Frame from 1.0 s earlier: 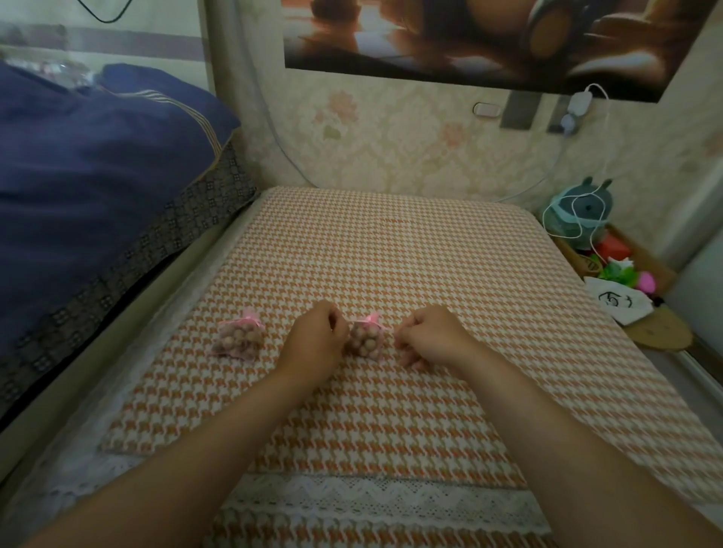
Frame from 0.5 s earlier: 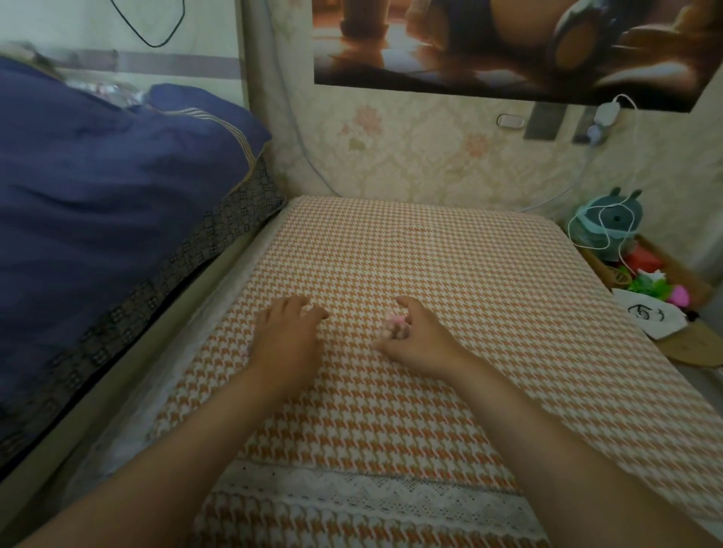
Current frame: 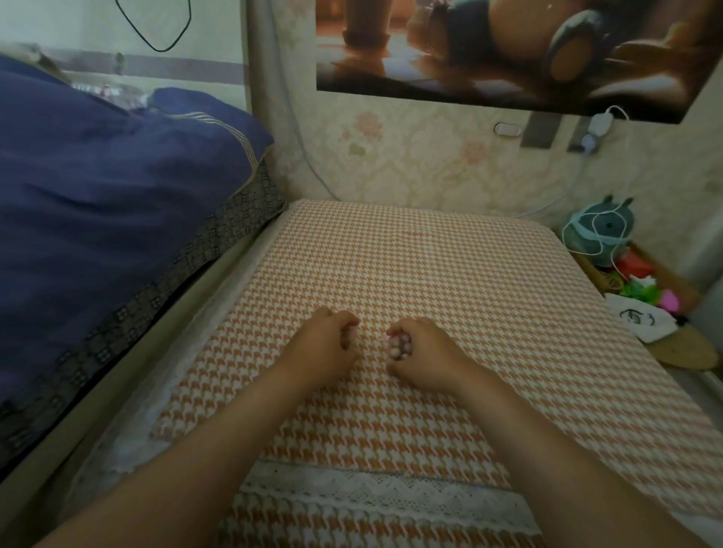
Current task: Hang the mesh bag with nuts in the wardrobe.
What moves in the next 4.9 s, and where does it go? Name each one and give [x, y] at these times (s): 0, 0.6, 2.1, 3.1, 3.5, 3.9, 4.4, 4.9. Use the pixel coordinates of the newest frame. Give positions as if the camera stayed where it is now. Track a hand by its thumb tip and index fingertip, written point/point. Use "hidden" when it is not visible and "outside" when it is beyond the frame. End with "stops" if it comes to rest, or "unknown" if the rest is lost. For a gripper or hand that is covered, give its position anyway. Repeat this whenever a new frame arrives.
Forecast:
pink mesh bag of nuts: [348, 336] [424, 357] outside hidden hidden hidden hidden hidden
pink mesh bag of nuts: [399, 345] [448, 358] outside hidden hidden hidden hidden hidden
left hand: [358, 339]/[357, 319] [416, 367]/[432, 329] outside unknown
right hand: [386, 362]/[386, 334] [443, 377]/[432, 329] outside unknown

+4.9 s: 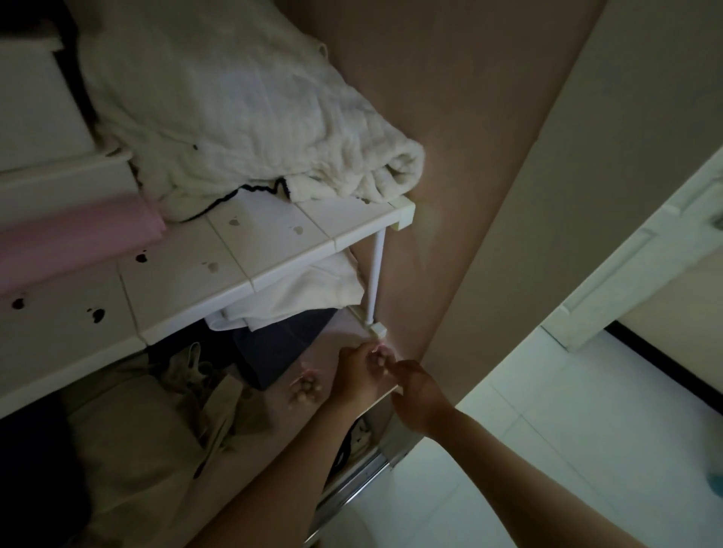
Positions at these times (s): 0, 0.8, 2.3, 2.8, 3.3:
pink mesh bag of nuts: [305, 385] hidden [513, 195] hidden hidden
pink mesh bag of nuts: [381, 359] [386, 349] [496, 510] hidden hidden
left hand: [383, 363]/[379, 363] [365, 351]/[369, 349] [515, 211]/[534, 170] unknown
right hand: [405, 395]/[386, 364] [390, 380]/[376, 348] [489, 245]/[504, 165] unknown

